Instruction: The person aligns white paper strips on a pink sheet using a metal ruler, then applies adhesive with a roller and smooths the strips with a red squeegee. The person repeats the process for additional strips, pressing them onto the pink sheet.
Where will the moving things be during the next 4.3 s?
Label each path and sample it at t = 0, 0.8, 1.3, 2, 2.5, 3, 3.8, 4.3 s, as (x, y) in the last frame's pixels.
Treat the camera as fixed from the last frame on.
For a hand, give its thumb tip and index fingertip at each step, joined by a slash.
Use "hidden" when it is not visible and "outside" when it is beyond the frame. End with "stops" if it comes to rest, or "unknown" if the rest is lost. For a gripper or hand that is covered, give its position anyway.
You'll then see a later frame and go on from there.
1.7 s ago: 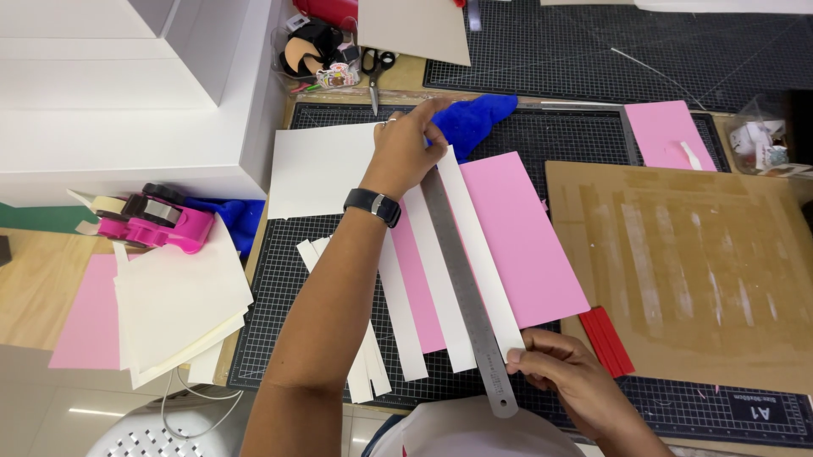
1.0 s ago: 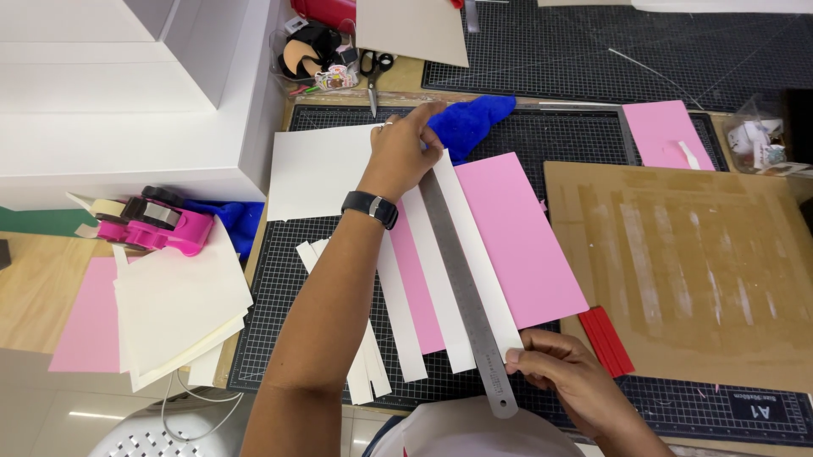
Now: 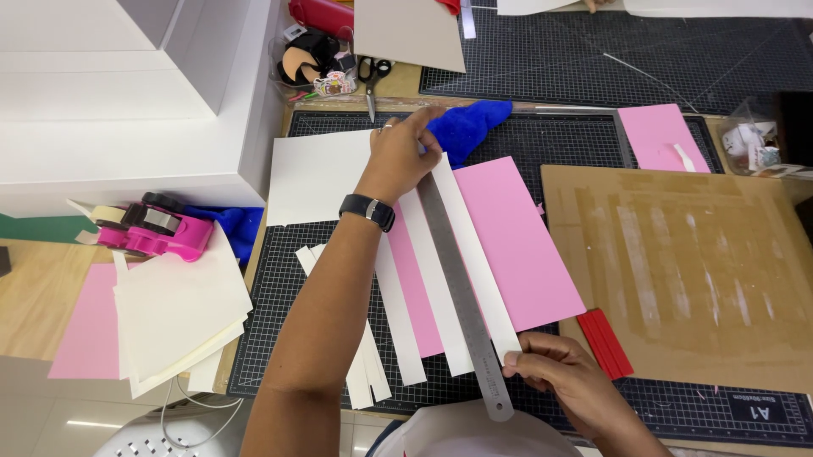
left hand: (427, 149)/(444, 113) (437, 147)/(458, 103) (432, 146)/(452, 98) (423, 142)/(445, 106) (445, 144)/(455, 109) (419, 139)/(417, 99) (411, 139)/(412, 105) (408, 140)/(412, 108)

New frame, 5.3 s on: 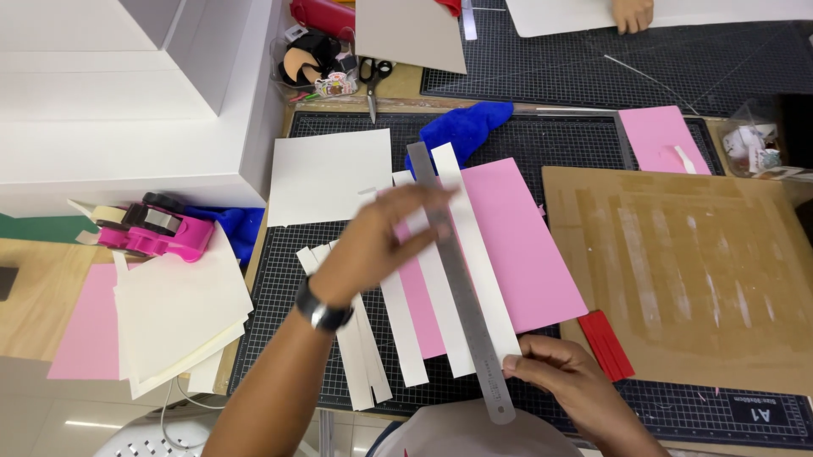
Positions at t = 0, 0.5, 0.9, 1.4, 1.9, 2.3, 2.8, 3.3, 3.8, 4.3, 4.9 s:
white paper strip: (476, 256) (541, 262) (694, 345) (621, 361) (600, 356) (590, 353) (595, 347) stops
left hand: (441, 233)/(455, 202) (456, 346)/(460, 312) (412, 228)/(412, 196) (418, 146)/(413, 118) (412, 148)/(407, 117) (425, 148)/(414, 116) (415, 150)/(407, 119) stops
right hand: (505, 362)/(506, 377) (536, 353)/(542, 364) (667, 361)/(654, 342) (573, 435)/(573, 411) (573, 421)/(553, 414) (561, 415)/(540, 410) (568, 410)/(545, 397) (562, 400)/(527, 393) (562, 402)/(529, 392) (560, 405)/(544, 398) (558, 407)/(539, 397)

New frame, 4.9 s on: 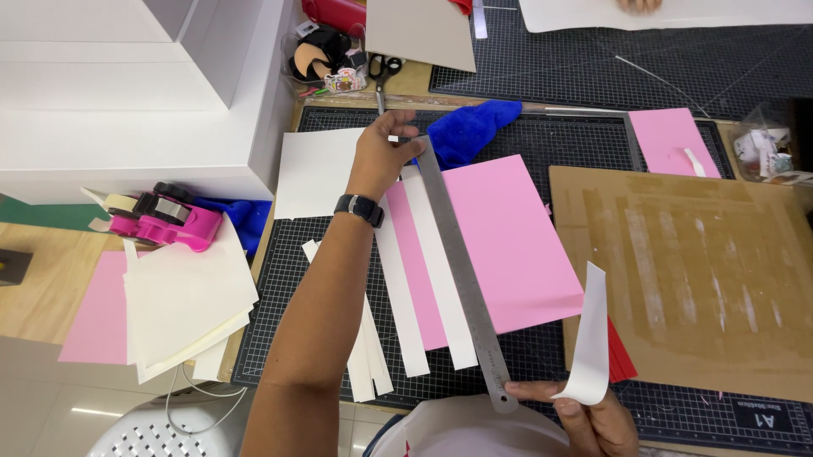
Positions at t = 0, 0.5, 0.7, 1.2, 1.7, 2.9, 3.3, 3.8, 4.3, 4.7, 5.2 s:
white paper strip: (592, 341) (591, 341) (591, 341) (600, 342) (768, 262) (528, 236) (500, 256) (488, 261) stops
left hand: (422, 144)/(415, 116) (421, 143)/(416, 116) (422, 143)/(415, 117) (423, 134)/(412, 111) (591, 195)/(608, 193) (485, 124)/(482, 123) (460, 145)/(459, 156) (451, 150)/(453, 158) stops
right hand: (559, 402)/(540, 391) (558, 402)/(535, 388) (558, 402)/(527, 387) (576, 401)/(552, 387) outside/(796, 310) (569, 352)/(549, 348) (530, 363)/(527, 382) (520, 364)/(521, 383) (518, 365)/(519, 381) stops

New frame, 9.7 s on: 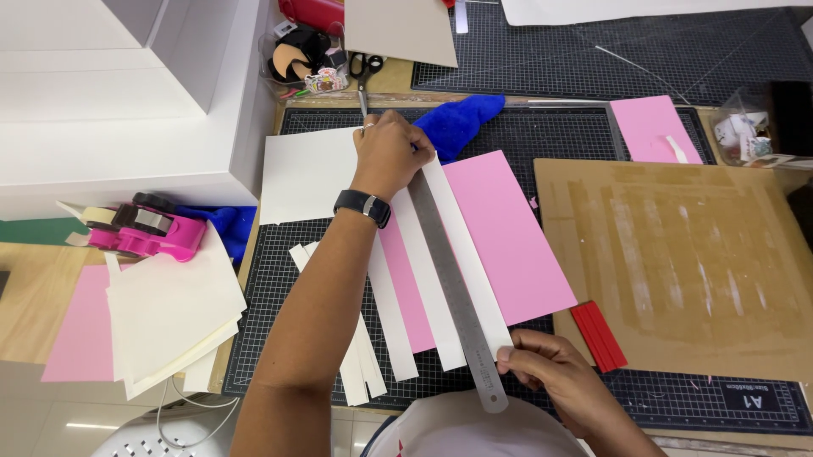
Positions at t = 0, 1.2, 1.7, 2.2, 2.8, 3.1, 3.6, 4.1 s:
metal ruler: (447, 267) (551, 205) (572, 256) (531, 193) stops
red squeegee: (598, 336) (598, 336) (598, 336) (621, 339) (647, 293) (535, 231) (414, 126) (423, 135)
left hand: (425, 152)/(433, 156) (327, 288)/(343, 201) unknown
right hand: (502, 351)/(504, 373) (597, 379)/(582, 365) (564, 320)/(559, 323) (587, 317)/(612, 295) (625, 282)/(640, 268) (536, 252)/(520, 214) (452, 155)/(426, 127) (453, 162)/(428, 130)

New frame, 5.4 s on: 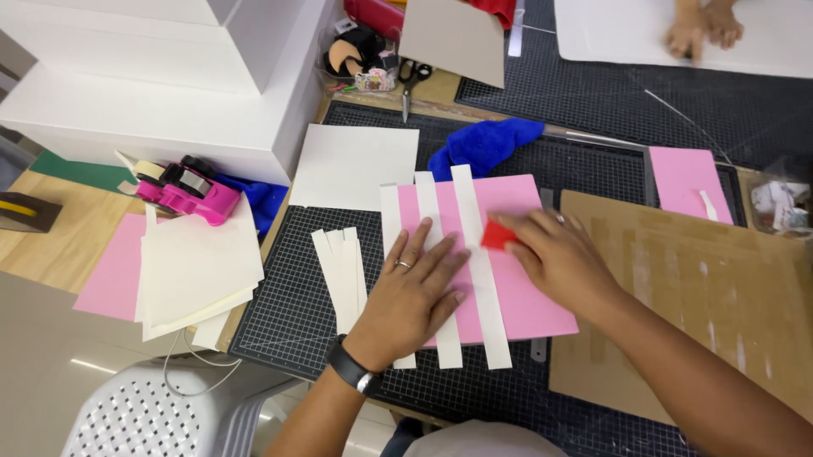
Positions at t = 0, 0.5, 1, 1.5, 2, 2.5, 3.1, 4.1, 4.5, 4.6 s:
red squeegee: (500, 235) (506, 268) (514, 314) (493, 312) (494, 321) (471, 184) (459, 169) (482, 292) (479, 256) (488, 320)
left hand: (465, 296)/(470, 258) (460, 291)/(471, 259) (460, 291)/(471, 260) (458, 292)/(469, 261) (460, 292)/(470, 260) (453, 292)/(461, 241) (455, 293)/(464, 259) (451, 286)/(460, 253) (451, 288)/(453, 248) (452, 287)/(453, 247)
right hand: (507, 249)/(494, 220) (518, 286)/(498, 254) (529, 315)/(503, 285) (510, 320)/(483, 286) (508, 333)/(481, 302) (477, 198)/(463, 172) (469, 181)/(451, 151) (501, 299)/(478, 280) (492, 272)/(474, 254) (508, 325)/(483, 305)

